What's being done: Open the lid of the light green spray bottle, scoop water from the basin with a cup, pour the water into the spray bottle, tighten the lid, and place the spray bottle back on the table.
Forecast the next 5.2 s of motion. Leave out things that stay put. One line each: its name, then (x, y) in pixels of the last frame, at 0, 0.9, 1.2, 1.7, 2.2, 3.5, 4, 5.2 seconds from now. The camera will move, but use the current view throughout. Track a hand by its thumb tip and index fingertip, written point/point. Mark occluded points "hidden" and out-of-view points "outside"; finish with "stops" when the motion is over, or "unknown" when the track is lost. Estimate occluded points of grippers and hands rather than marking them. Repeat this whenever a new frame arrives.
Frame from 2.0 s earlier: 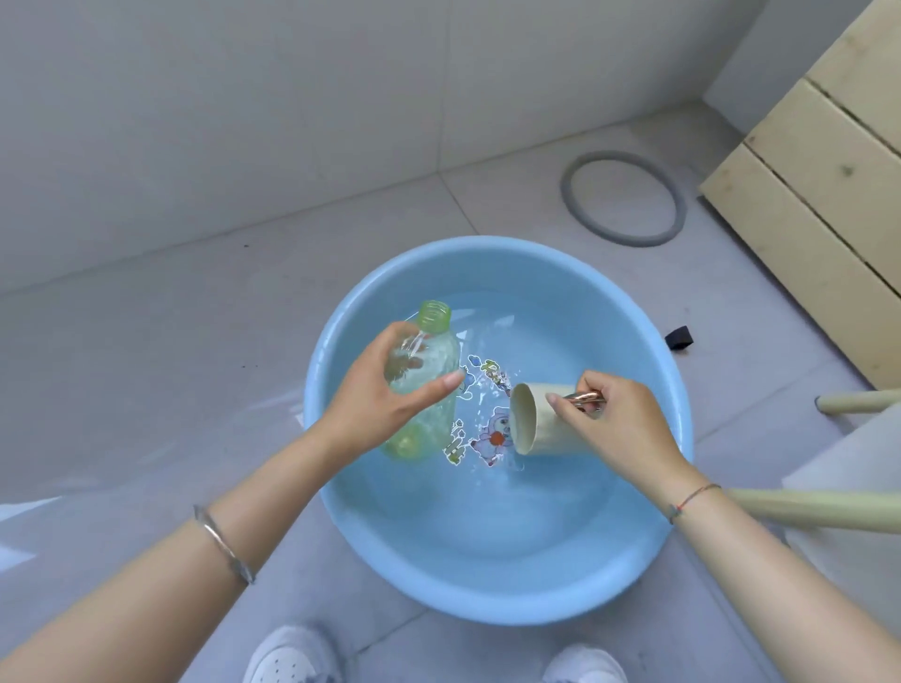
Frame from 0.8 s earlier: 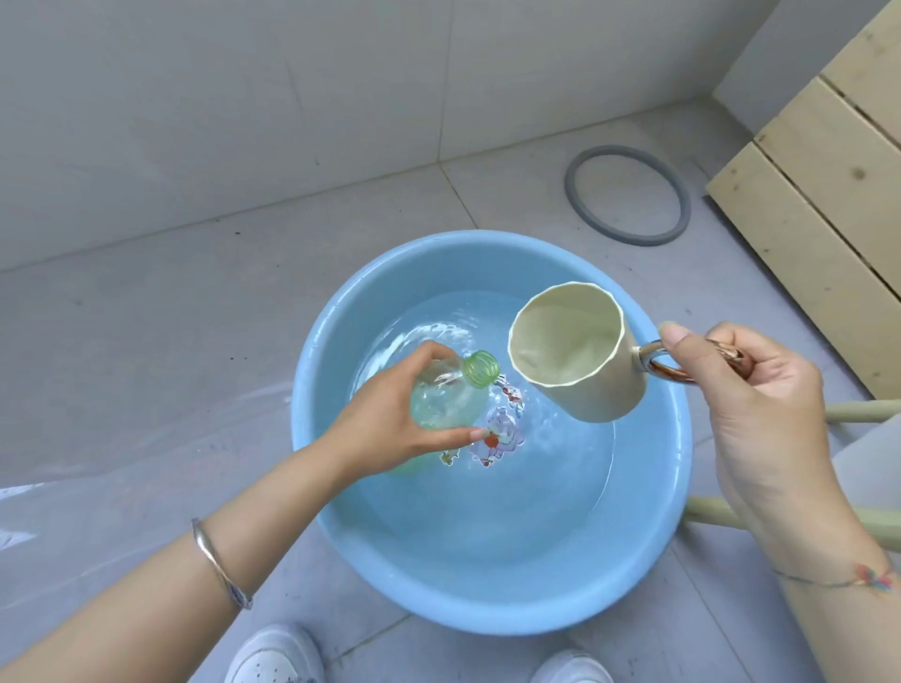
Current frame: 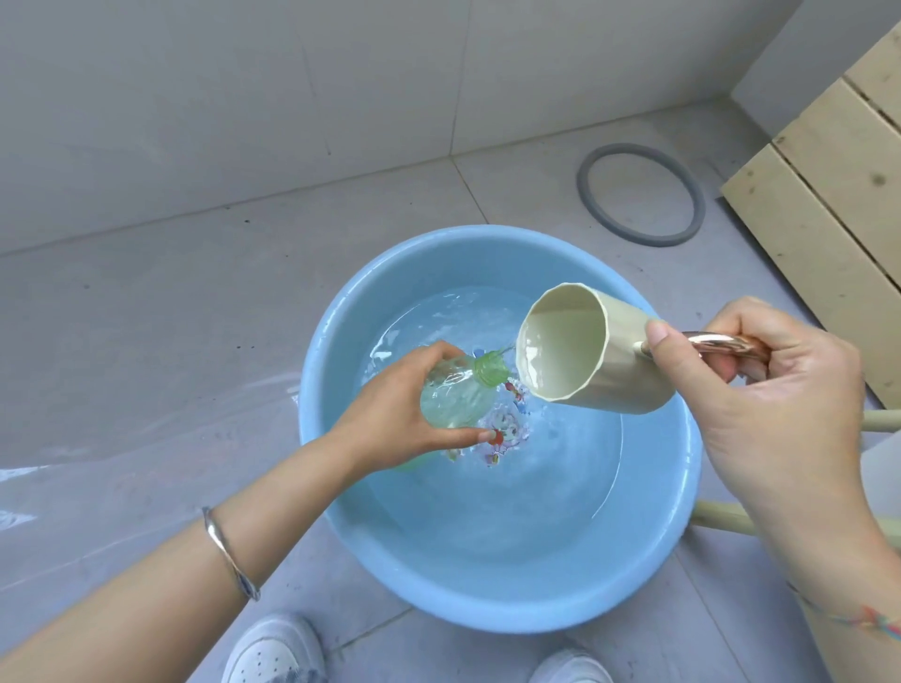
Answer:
cream mug with copper ring handle: (597, 349) (593, 334) (589, 325) (573, 319) (579, 393) (577, 350) (577, 350) (579, 333)
right hand: (653, 329)/(707, 381) (624, 320)/(692, 371) (610, 322)/(673, 370) (581, 336)/(643, 388) (593, 369)/(636, 400) (664, 325)/(707, 397) (634, 339)/(694, 396) (592, 344)/(647, 399)

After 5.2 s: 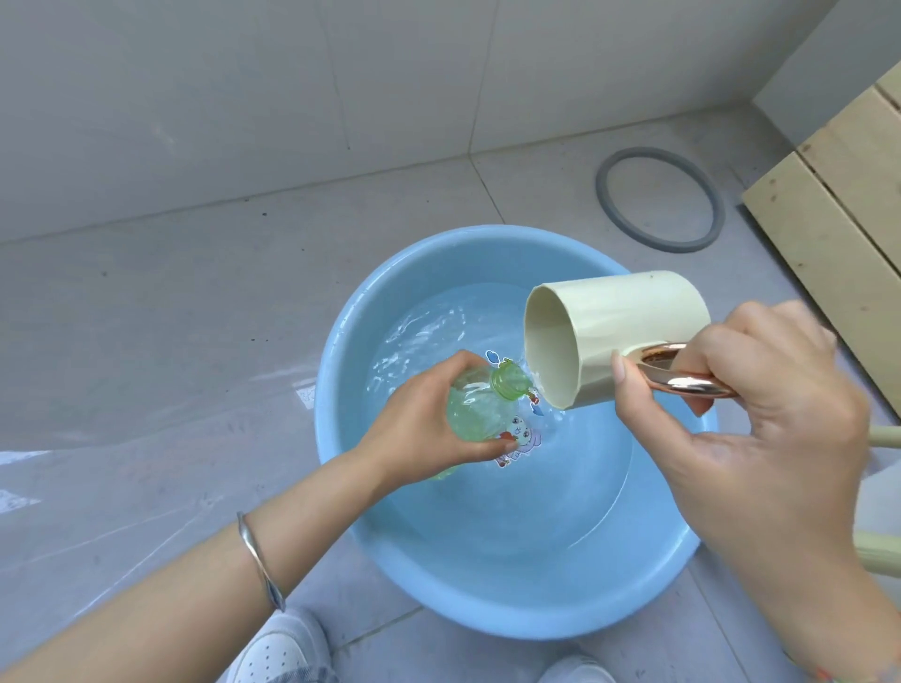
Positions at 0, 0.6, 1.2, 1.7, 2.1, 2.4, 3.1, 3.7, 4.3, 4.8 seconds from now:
light green translucent spray bottle: (479, 407) (478, 407) (466, 403) (458, 402) (457, 400) (457, 401) (474, 409) stops
cream mug with copper ring handle: (612, 338) (611, 325) (611, 352) (584, 419) (566, 428) (577, 405) (593, 372) (610, 362) (618, 353) (607, 349)
left hand: (518, 446)/(496, 380) (517, 445)/(495, 380) (509, 439)/(481, 372) (501, 434)/(473, 373) (502, 435)/(471, 373) (498, 435)/(468, 372) (513, 443)/(495, 376) stops
right hand: (625, 350)/(683, 408) (615, 351)/(657, 408) (644, 350)/(688, 399) (578, 419)/(608, 436) (579, 415)/(616, 441) (640, 387)/(673, 432) (668, 360)/(707, 416) (663, 355)/(731, 420) (651, 351)/(711, 410) unknown

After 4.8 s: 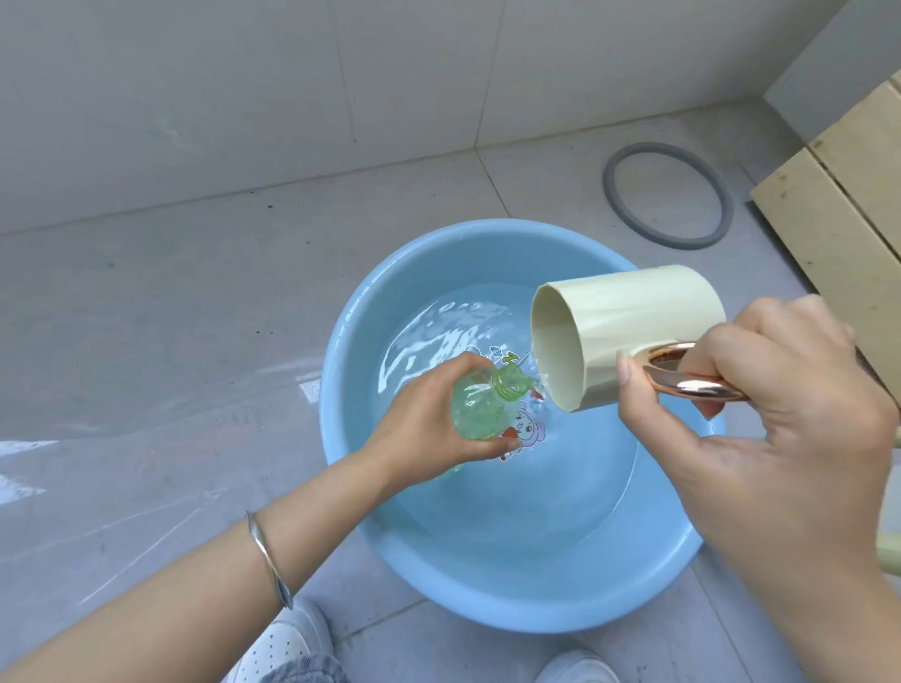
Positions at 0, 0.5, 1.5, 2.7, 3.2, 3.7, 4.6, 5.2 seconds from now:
cream mug with copper ring handle: (616, 342) (605, 338) (575, 429) (603, 362) (613, 350) (606, 345) (602, 402) (582, 433)
left hand: (520, 443)/(500, 376) (522, 440)/(500, 378) (510, 434)/(479, 366) (516, 440)/(491, 375) (518, 440)/(492, 377) (521, 444)/(498, 383) (518, 440)/(490, 377) (518, 439)/(489, 376)

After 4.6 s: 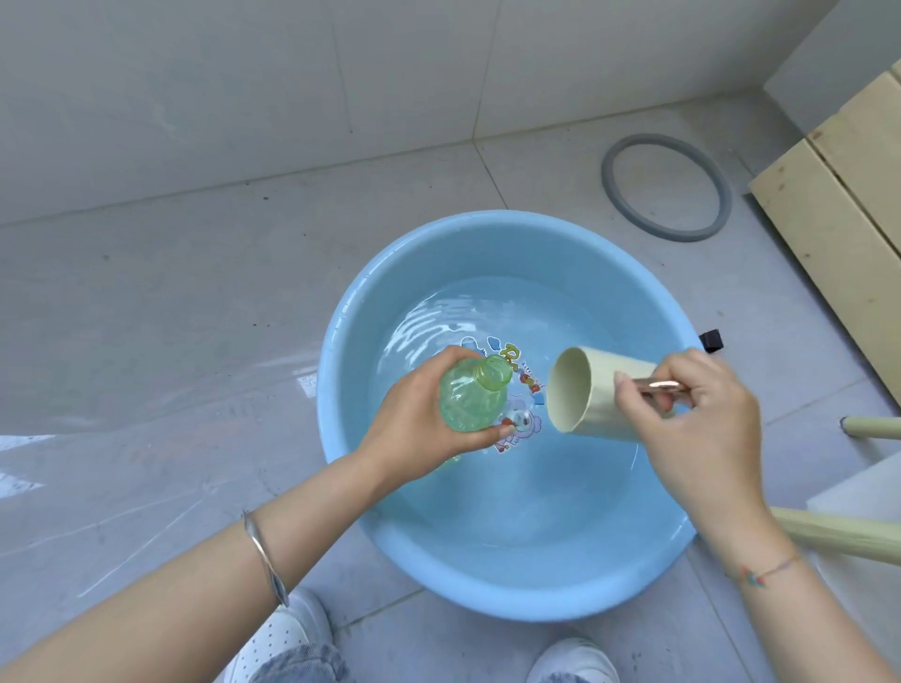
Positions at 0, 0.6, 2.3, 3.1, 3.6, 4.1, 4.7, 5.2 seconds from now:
light green translucent spray bottle: (470, 397) (469, 397) (472, 396) outside hidden hidden hidden hidden
cream mug with copper ring handle: (598, 393) (578, 424) (590, 333) hidden hidden hidden hidden hidden
left hand: (515, 431)/(487, 368) (514, 430)/(485, 368) (518, 431)/(487, 364) outside unknown
right hand: (621, 375)/(663, 412) (576, 421)/(610, 437) (686, 308)/(702, 364) unknown

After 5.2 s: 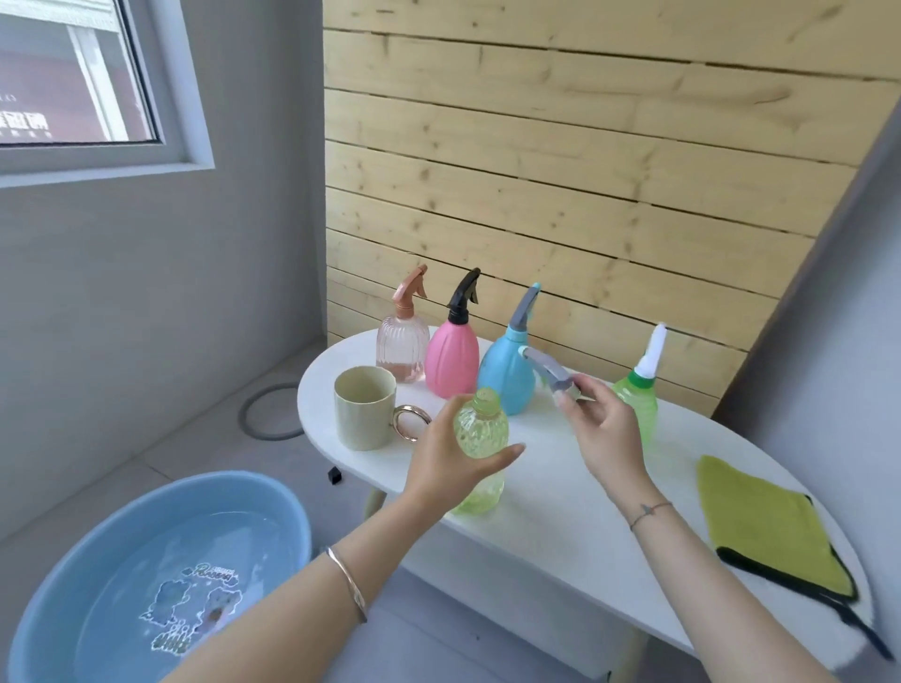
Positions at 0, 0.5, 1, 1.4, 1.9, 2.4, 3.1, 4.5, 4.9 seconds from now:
light green translucent spray bottle: (480, 448) (506, 445) (506, 445) (504, 447) (532, 446) (538, 448) stops
gray and mint spray head with tube: (552, 372) (679, 185) (647, 178) (598, 238) (568, 332) (560, 354) (561, 359) (560, 356) (582, 363)
left hand: (520, 449)/(480, 407) (548, 446)/(508, 401) (548, 448)/(505, 399) (538, 470)/(500, 398) (551, 475)/(524, 410) (559, 475)/(528, 420) (565, 475)/(530, 422) (581, 345)/(576, 347) (590, 364)/(595, 349)
right hand: (558, 390)/(562, 378) (669, 241)/(663, 223) (629, 238)/(626, 224) (587, 285)/(583, 274) (559, 373)/(556, 347) (551, 392)/(547, 367) (554, 396)/(550, 371) (536, 392)/(558, 389) (553, 397)/(552, 379)

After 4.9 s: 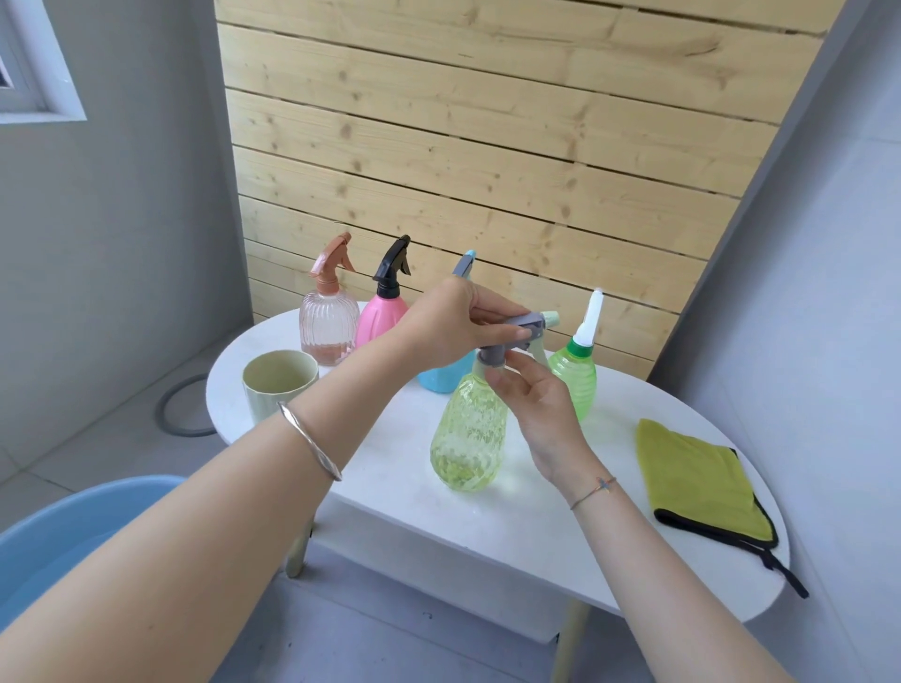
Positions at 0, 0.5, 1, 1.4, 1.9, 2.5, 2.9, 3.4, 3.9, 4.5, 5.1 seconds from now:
light green translucent spray bottle: (469, 434) (469, 435) (469, 436) (468, 435) (467, 434) (469, 434) (466, 436) (467, 436) (467, 435) (497, 423) (499, 380)
gray and mint spray head with tube: (515, 334) (513, 337) (514, 339) (513, 339) (506, 334) (508, 337) (507, 340) (507, 341) (509, 340) (534, 329) (525, 296)
left hand: (523, 335)/(528, 319) (513, 338)/(524, 317) (515, 339)/(526, 319) (515, 340)/(526, 321) (464, 297)/(475, 292) (478, 457)/(469, 400) (478, 456)/(466, 400) (480, 457)/(466, 402) (482, 458)/(461, 403) (472, 492)/(468, 409) (464, 383)/(437, 325)
right hand: (486, 373)/(485, 354) (466, 370)/(480, 351) (470, 364)/(470, 349) (470, 370)/(471, 349) (481, 359)/(474, 349) (465, 370)/(475, 349) (468, 374)/(478, 353) (469, 373)/(466, 347) (465, 369)/(470, 351) (478, 415)/(533, 375) (494, 370)/(529, 327)

